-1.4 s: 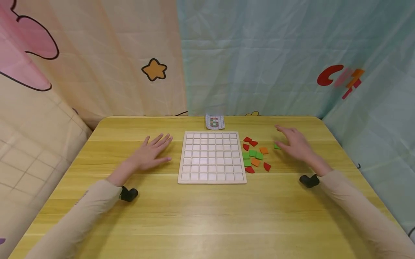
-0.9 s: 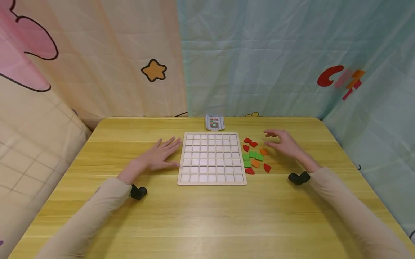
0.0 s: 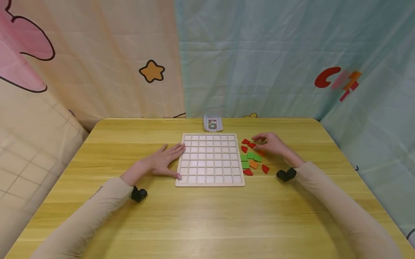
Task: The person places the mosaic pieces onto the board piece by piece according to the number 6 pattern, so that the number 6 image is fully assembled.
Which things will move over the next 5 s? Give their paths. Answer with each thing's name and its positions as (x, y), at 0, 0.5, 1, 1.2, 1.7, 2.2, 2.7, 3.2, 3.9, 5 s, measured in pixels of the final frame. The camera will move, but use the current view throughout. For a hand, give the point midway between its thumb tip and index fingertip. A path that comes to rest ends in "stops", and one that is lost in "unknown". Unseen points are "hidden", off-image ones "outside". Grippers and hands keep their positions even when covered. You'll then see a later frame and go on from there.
red quarter-circle tile: (251, 145) (251, 145) (252, 144) (253, 145) (252, 144) (252, 141) (246, 139) (236, 138) (223, 138) (216, 141)
right hand: (252, 143) (249, 145) (250, 146) (250, 146) (250, 146) (251, 144) (245, 142) (234, 141) (221, 141) (214, 144)

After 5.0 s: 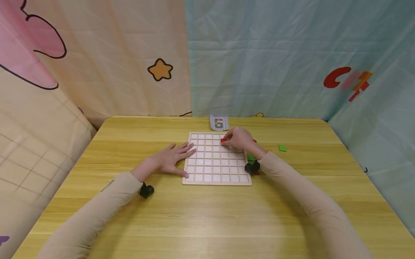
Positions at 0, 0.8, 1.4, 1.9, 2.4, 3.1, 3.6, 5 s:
right hand: (220, 143) (220, 143) (231, 139) (246, 139) (261, 144) (269, 152) (269, 153) (268, 150)

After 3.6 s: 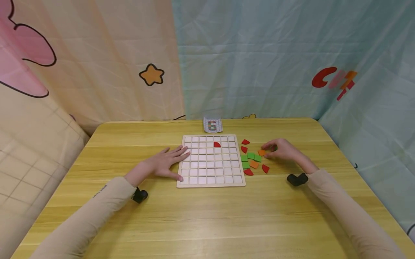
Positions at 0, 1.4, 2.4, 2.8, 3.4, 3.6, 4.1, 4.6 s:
orange square tile: (262, 153) (260, 148) (241, 143) (232, 141) (220, 141) (216, 142) (212, 143) (211, 143)
right hand: (262, 153) (260, 150) (240, 144) (232, 143) (219, 143) (215, 143) (210, 144) (209, 144)

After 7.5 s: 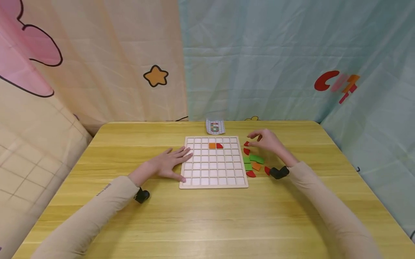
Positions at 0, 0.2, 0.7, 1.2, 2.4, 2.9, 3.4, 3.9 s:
red quarter-circle tile: (246, 151) (246, 151) (246, 151) (246, 151) (247, 152) (248, 151) (244, 148) (236, 147)
right hand: (246, 141) (249, 142) (248, 148) (245, 150) (247, 153) (247, 153) (243, 150) (236, 148)

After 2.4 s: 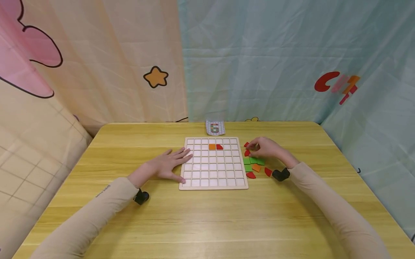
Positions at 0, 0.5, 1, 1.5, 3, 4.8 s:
red quarter-circle tile: (247, 153) (248, 152) (244, 149) (236, 148) (212, 146) (205, 147)
right hand: (247, 154) (247, 154) (243, 151) (236, 149) (210, 146) (203, 148)

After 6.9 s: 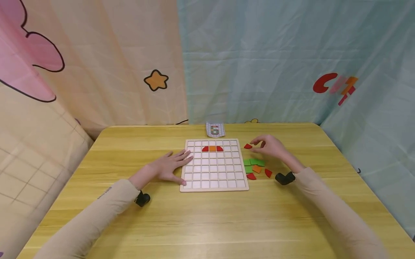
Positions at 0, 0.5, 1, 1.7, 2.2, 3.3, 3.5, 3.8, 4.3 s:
green square tile: (261, 163) (261, 163) (261, 163) (261, 163) (259, 158) (238, 151) (232, 151) (225, 152) (215, 151)
right hand: (250, 148) (259, 155) (261, 162) (260, 164) (259, 160) (236, 153) (230, 154) (223, 154) (213, 153)

